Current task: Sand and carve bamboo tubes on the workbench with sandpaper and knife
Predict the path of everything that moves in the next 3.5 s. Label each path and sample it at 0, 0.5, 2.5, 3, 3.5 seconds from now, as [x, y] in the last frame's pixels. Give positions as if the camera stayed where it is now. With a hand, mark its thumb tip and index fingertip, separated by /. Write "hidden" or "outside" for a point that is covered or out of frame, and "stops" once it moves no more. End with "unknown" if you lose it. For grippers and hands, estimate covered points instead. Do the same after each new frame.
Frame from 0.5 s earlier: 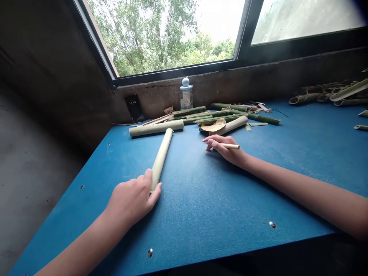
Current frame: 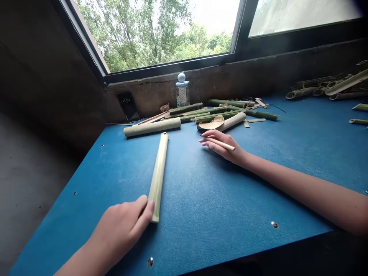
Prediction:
pale green scraped bamboo tube: [158, 176] [187, 195] hidden hidden [172, 162]
wooden-handled carving knife: [219, 143] [214, 153] [213, 158] [211, 150] [199, 146]
left hand: [151, 202]/[140, 219] [190, 252]/[199, 244] unknown
right hand: [206, 144]/[202, 137] [202, 152]/[200, 151] [203, 159]/[203, 159] [202, 152]/[200, 148] [205, 144]/[200, 141]

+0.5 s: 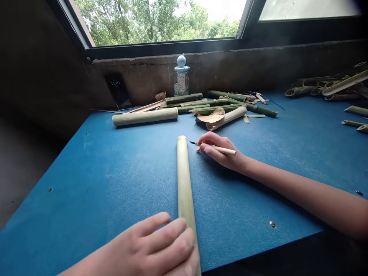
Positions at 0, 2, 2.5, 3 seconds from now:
pale green scraped bamboo tube: [185, 195] hidden hidden [168, 157]
wooden-handled carving knife: [214, 148] [213, 154] [212, 144] [199, 139]
right hand: [202, 146]/[199, 146] [202, 155]/[202, 154] [201, 146]/[199, 143] [205, 138]/[200, 135]

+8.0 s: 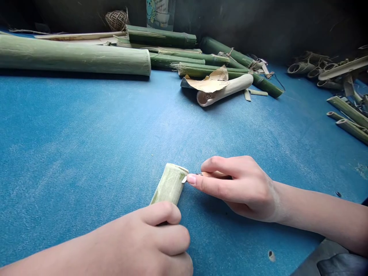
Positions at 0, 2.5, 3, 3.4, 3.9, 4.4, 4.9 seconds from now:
wooden-handled carving knife: [216, 176] [212, 168] [214, 169] [188, 179] [224, 199] [218, 206] [225, 211]
right hand: [211, 183]/[188, 182] [211, 174]/[193, 179] [219, 178]/[196, 180] [217, 190]/[191, 184] [208, 203]/[215, 214] [200, 209]/[209, 217] [204, 202]/[214, 213]

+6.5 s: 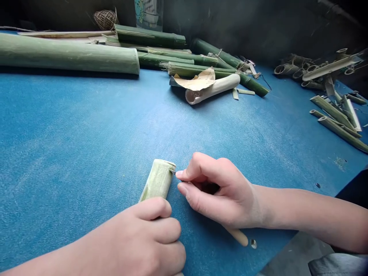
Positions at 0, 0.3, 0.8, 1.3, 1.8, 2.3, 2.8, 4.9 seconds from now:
wooden-handled carving knife: [204, 195] [202, 196] [199, 194] [197, 194] [204, 169] [178, 170] [170, 162] [180, 160]
left hand: [193, 264]/outside [192, 262]/outside [189, 262]/outside [188, 272]/outside [190, 267]/outside [192, 274]/outside outside unknown
right hand: [184, 193]/[194, 195] [183, 195]/[192, 197] [182, 188]/[200, 192] [179, 193]/[194, 200] [184, 170]/[183, 163] [191, 172]/[176, 177] [185, 167]/[175, 174] [187, 165]/[171, 171]

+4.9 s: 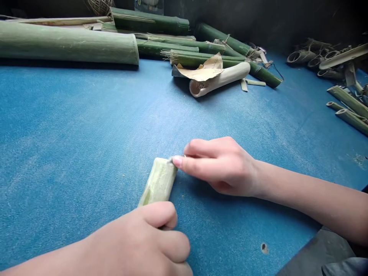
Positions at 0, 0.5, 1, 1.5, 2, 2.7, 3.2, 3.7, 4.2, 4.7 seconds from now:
pale green scraped bamboo tube: hidden [158, 186] [159, 186] [160, 185] [155, 182] [152, 180] [151, 180] [150, 181] [156, 192] [151, 190]
wooden-handled carving knife: [184, 158] [199, 161] [171, 166] [196, 163] [194, 161] [168, 161] [167, 168] [164, 165] [212, 174] [168, 172]
right hand: [192, 163]/[174, 170] [202, 169]/[178, 172] [198, 170]/[172, 173] [198, 172]/[180, 176] [194, 169]/[179, 175] [191, 168]/[172, 171] [188, 178]/[166, 178] [185, 177]/[167, 181] [196, 177]/[183, 185] [196, 186]/[174, 192]

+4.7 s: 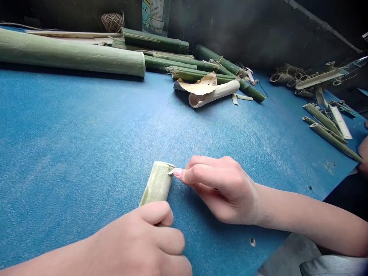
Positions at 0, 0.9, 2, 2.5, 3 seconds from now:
pale green scraped bamboo tube: [156, 189] [161, 189] hidden [155, 181] outside
wooden-handled carving knife: [173, 172] [203, 178] [177, 169] [177, 168] [215, 130]
left hand: [196, 271]/outside outside unknown
right hand: [196, 185]/[178, 189] [203, 174]/[183, 178] [200, 178]/[179, 180] [194, 170]/[178, 168] [205, 134]/[197, 127]

